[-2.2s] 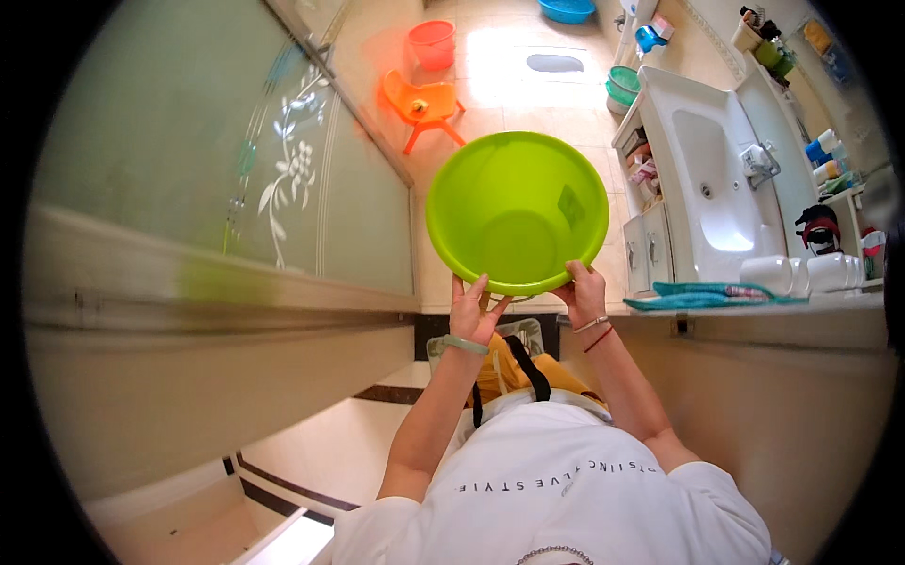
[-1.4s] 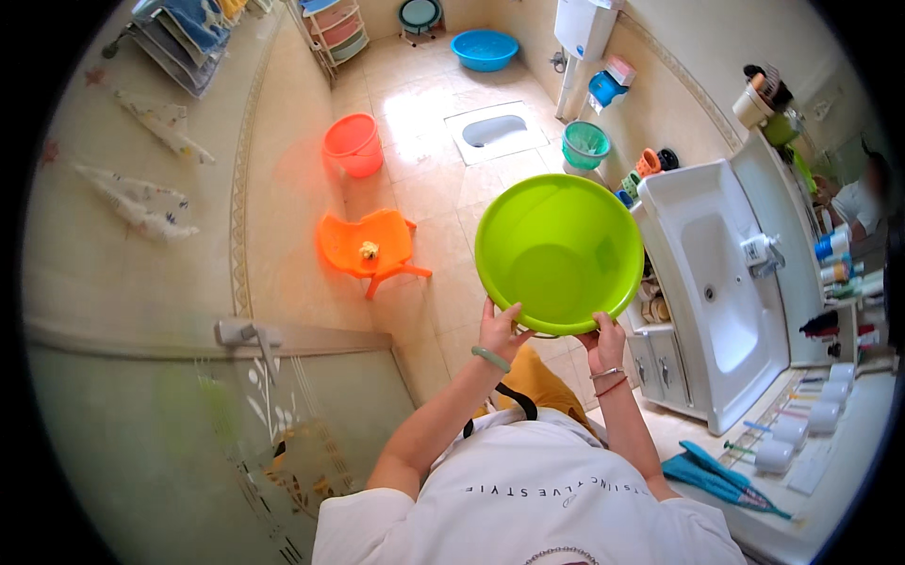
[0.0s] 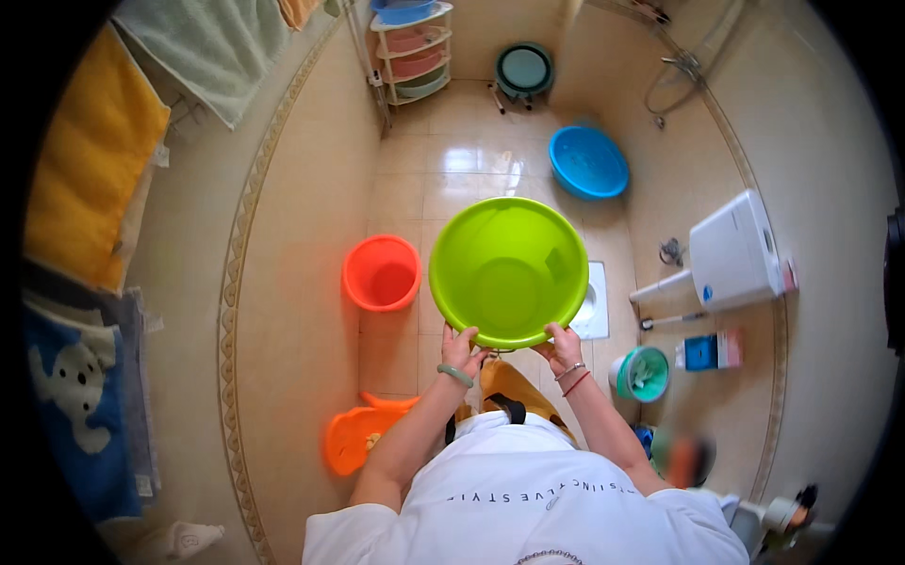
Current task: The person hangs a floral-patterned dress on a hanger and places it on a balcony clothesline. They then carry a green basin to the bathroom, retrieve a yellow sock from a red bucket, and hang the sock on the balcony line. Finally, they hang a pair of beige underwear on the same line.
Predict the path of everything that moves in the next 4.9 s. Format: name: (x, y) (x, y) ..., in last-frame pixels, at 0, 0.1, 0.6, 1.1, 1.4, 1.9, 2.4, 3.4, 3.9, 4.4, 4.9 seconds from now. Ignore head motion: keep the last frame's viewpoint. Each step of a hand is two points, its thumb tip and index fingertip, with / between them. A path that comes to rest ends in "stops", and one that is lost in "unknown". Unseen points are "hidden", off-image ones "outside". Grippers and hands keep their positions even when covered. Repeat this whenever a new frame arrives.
green plastic bucket: (509, 273) (498, 245) (436, 179) (406, 182) (392, 197) (383, 203) stops
red plastic bucket: (382, 273) (382, 273) (382, 273) (382, 273) (382, 273) (382, 273) (388, 283) (448, 354) (471, 448) (437, 505) (414, 504)
left hand: (476, 330)/(461, 311) (467, 302)/(450, 287) (415, 226)/(405, 227) (394, 214)/(389, 218) (386, 225)/(381, 228) (385, 238)/(390, 246) (421, 302)/(429, 306) (484, 367)/(489, 374) (515, 441)/(520, 446) (473, 498)/(478, 502) (443, 501)/(447, 506)
right hand: (548, 324)/(546, 317) (540, 293)/(537, 288) (480, 209)/(478, 210) (438, 199)/(440, 198) (423, 208)/(423, 208) (416, 209)/(417, 219) (405, 244)/(411, 252) (473, 313)/(470, 312) (472, 409)/(471, 408) (427, 477)/(424, 474) (403, 483)/(403, 481)

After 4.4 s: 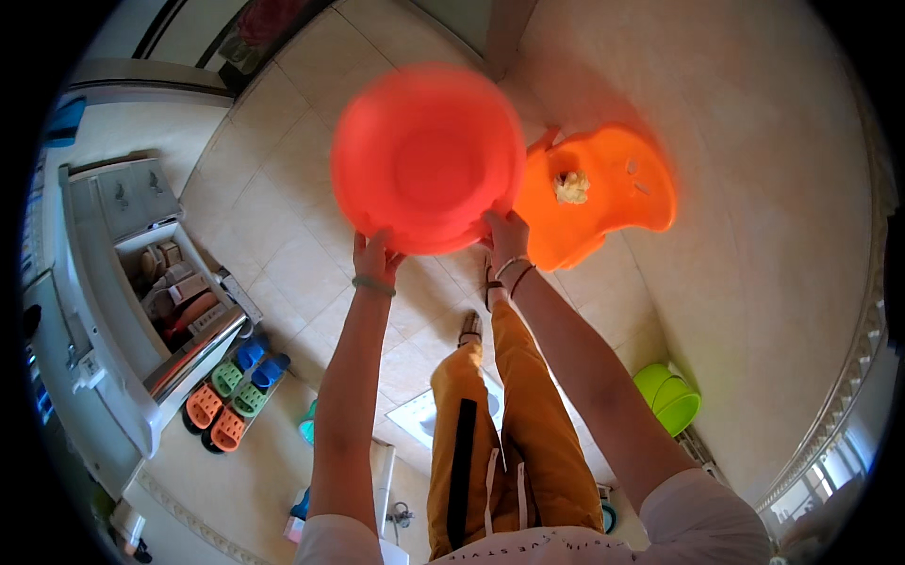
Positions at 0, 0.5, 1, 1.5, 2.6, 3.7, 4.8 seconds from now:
red plastic bucket: (428, 160) (454, 106) (457, 114) (452, 110) (452, 110) (452, 110) hidden
yellow sock: (571, 186) (571, 186) (571, 186) (576, 193) (436, 65) (436, 18) hidden
left hand: (388, 227)/(371, 213) (418, 151)/(402, 140) (423, 152)/(406, 143) (447, 179)/(447, 181) (449, 55)/(478, 79) outside/(484, 13) unknown
right hand: (486, 208)/(489, 199) (500, 142)/(499, 138) (500, 148)/(499, 151) (574, 180)/(590, 196) (461, 44)/(446, 39) outside unknown

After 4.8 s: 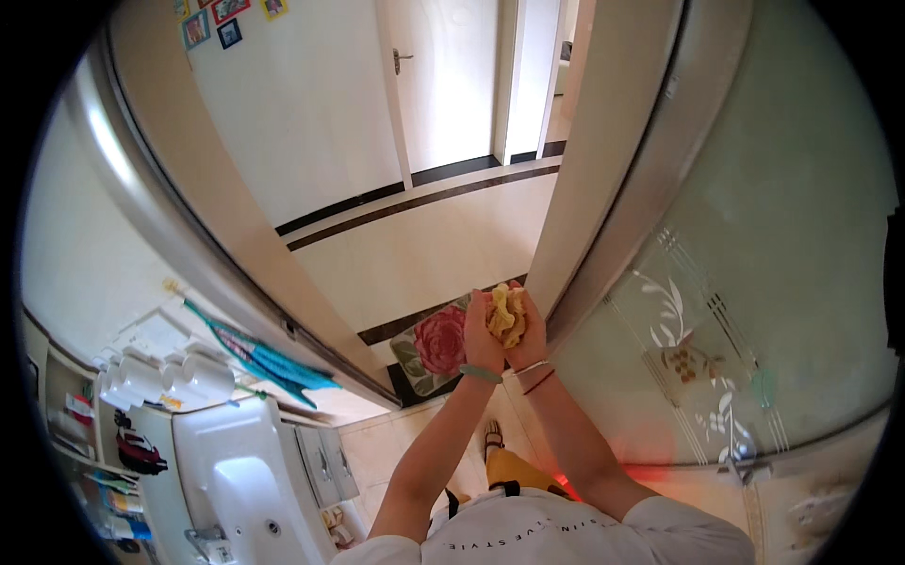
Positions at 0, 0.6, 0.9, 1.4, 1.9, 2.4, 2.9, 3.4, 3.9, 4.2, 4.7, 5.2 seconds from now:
yellow sock: (511, 316) (408, 182) (346, 155) (261, 158) (201, 184) (167, 191) (136, 205) (119, 214) (121, 205) (117, 200) (124, 184) (139, 165)
yellow sock: hidden (390, 191) (331, 169) (257, 176) (196, 206) (169, 206) (140, 218) (119, 226) (121, 217) (117, 211) (124, 192) (138, 171)
small beige garment: hidden (402, 191) (342, 166) (261, 171) (199, 197) (171, 201) (141, 215) (132, 215) (125, 215) (120, 208) hidden hidden
left hand: (472, 295)/(496, 292) (373, 185)/(383, 179) (314, 165)/(328, 158) (245, 176)/(243, 178) (184, 210)/(188, 207) (161, 203)/(163, 201) (135, 215)/(135, 215) (118, 222)/(120, 221) (122, 212)/(123, 212) (116, 207)/(118, 206) (127, 186)/(128, 188) (139, 166)/(141, 165)
right hand: (527, 292)/(510, 282) (426, 172)/(407, 172) (360, 150)/(346, 152) (263, 156)/(254, 162) (202, 183)/(195, 189) (172, 194)/(166, 193) (140, 203)/(137, 205) (122, 213)/(123, 216) (126, 204)/(126, 205) (122, 200)/(123, 200) (127, 184)/(128, 183) (144, 163)/(146, 169)

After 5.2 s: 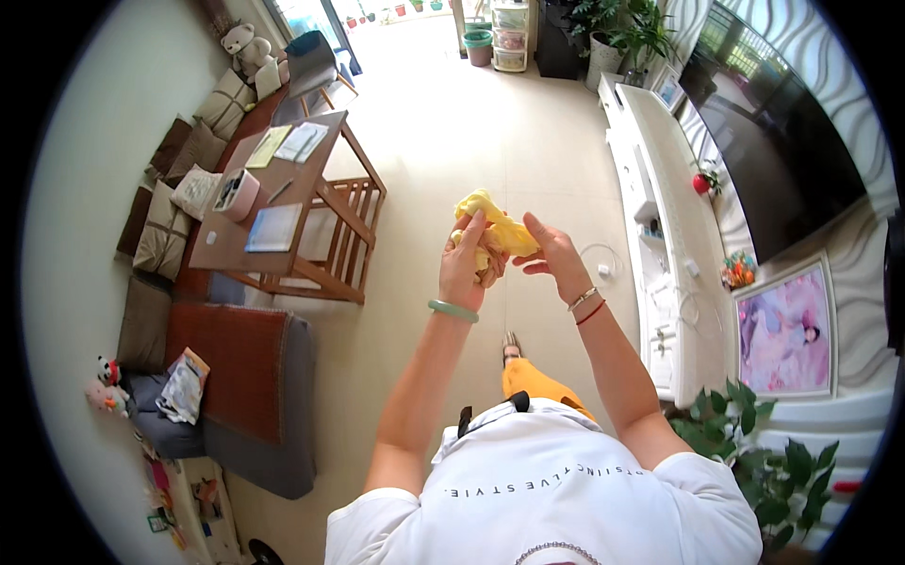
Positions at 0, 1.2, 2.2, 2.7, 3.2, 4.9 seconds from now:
yellow sock: (499, 230) (402, 19) outside outside outside outside
yellow sock: (472, 251) (384, 30) outside outside outside outside
left hand: (477, 211)/(486, 205) (395, 19)/(397, 22) outside outside outside outside
right hand: (528, 214)/(514, 235) (410, 10)/(413, 6) outside outside outside outside

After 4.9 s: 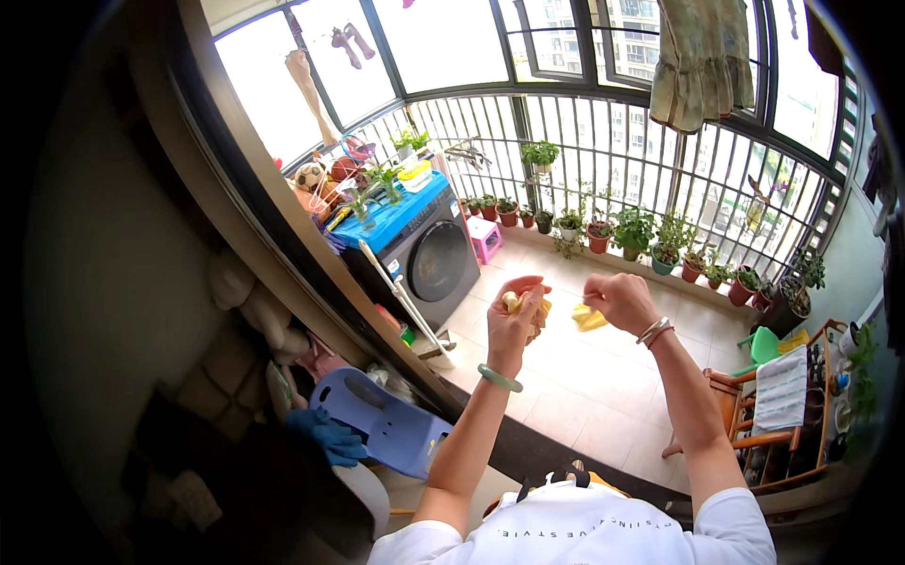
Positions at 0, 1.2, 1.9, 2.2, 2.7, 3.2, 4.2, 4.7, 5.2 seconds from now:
yellow sock: (588, 318) (582, 221) (572, 224) (578, 223) (548, 221) (558, 230) (522, 175) (547, 128) (533, 171)
yellow sock: (516, 302) (546, 208) (521, 212) (528, 207) (530, 194) (497, 184) (501, 155) (530, 113) (513, 151)
small beige garment: hidden hidden hidden (548, 229) (527, 208) (507, 190) (490, 195) (492, 168) (494, 163)
left hand: (536, 290)/(537, 284) (574, 201)/(574, 209) (552, 215)/(544, 213) (555, 204)/(550, 206) (556, 195)/(559, 191) (489, 146)/(519, 157) (491, 179)/(499, 165) (491, 173)/(496, 160) (487, 152)/(495, 148)
right hand: (590, 287)/(587, 288) (599, 223)/(599, 215) (594, 209)/(594, 205) (597, 198)/(597, 195) (576, 188)/(568, 179) (547, 192)/(550, 197) (521, 143)/(518, 147) (545, 93)/(538, 93) (514, 138)/(516, 140)

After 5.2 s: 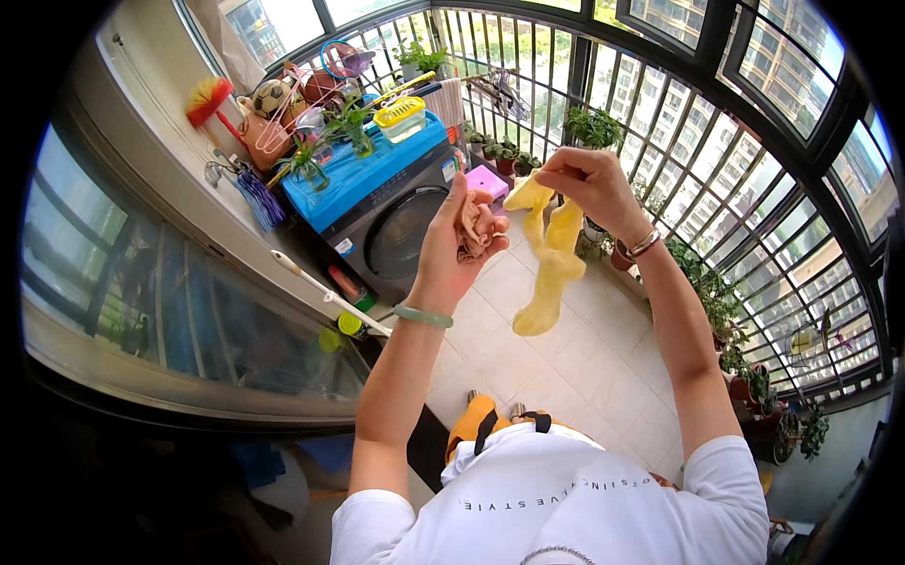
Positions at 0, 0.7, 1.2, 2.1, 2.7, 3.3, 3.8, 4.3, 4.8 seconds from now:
yellow sock: (554, 271) (508, 111) (454, 82) (440, 74) (428, 71) (420, 54) (436, 42) (385, 5) (334, 11)
yellow sock: (530, 202) (470, 117) (410, 59) (389, 38) (387, 34) (374, 49) (381, 61) (373, 17) (317, 28)
left hand: (468, 194)/(489, 188) (440, 61)/(444, 59) (396, 31)/(406, 23) outside outside (377, 31)/(377, 29) (397, 11)/(394, 12) outside outside
right hand: (545, 174)/(549, 174) (488, 63)/(487, 70) (434, 39)/(429, 47) (408, 57)/(392, 63) (399, 44)/(387, 53) (404, 25)/(396, 30) outside outside outside

